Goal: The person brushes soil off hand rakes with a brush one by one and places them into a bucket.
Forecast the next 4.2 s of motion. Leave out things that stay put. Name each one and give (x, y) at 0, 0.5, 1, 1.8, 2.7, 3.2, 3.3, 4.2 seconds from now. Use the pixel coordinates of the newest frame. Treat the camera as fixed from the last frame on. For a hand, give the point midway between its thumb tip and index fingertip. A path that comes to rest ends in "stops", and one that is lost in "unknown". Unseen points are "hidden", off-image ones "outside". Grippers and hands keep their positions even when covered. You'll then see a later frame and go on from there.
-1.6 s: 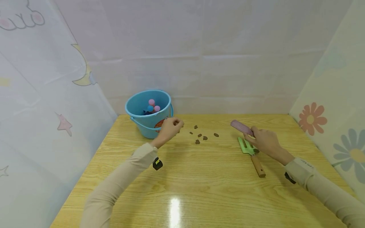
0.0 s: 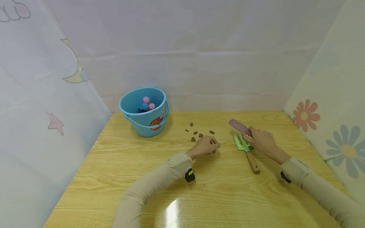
green hand rake with wooden handle: (247, 152) (247, 152) (247, 152) (248, 152) (247, 153) (247, 152) (247, 152) (240, 149)
purple brush: (242, 129) (246, 128) (246, 128) (248, 128) (250, 126) stops
left hand: (223, 147) (234, 154) (247, 162) (254, 163) (255, 164) (255, 165) (255, 164) (246, 160)
right hand: (252, 137) (255, 137) (255, 137) (256, 136) (258, 133) stops

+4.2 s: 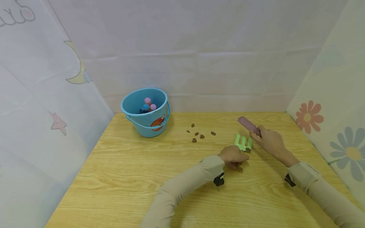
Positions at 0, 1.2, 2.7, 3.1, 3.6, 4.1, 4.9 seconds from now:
green hand rake with wooden handle: (241, 151) (229, 146) (209, 139) (204, 138) (200, 138) stops
purple brush: (251, 127) (243, 128) (231, 136) (229, 136) (225, 137) (221, 137) (220, 138)
left hand: (248, 161) (236, 157) (218, 148) (211, 147) (207, 146) stops
right hand: (260, 135) (251, 136) (241, 144) (238, 144) (234, 144) (230, 144) (229, 144)

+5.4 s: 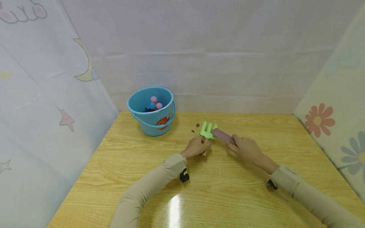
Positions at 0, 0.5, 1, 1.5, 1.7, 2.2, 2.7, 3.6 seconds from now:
green hand rake with wooden handle: (205, 138) (205, 139) (204, 140) (202, 139) (202, 139) (199, 132) (193, 127) (180, 111)
left hand: (211, 147) (210, 146) (210, 148) (207, 146) (207, 145) (203, 139) (197, 132) (182, 118)

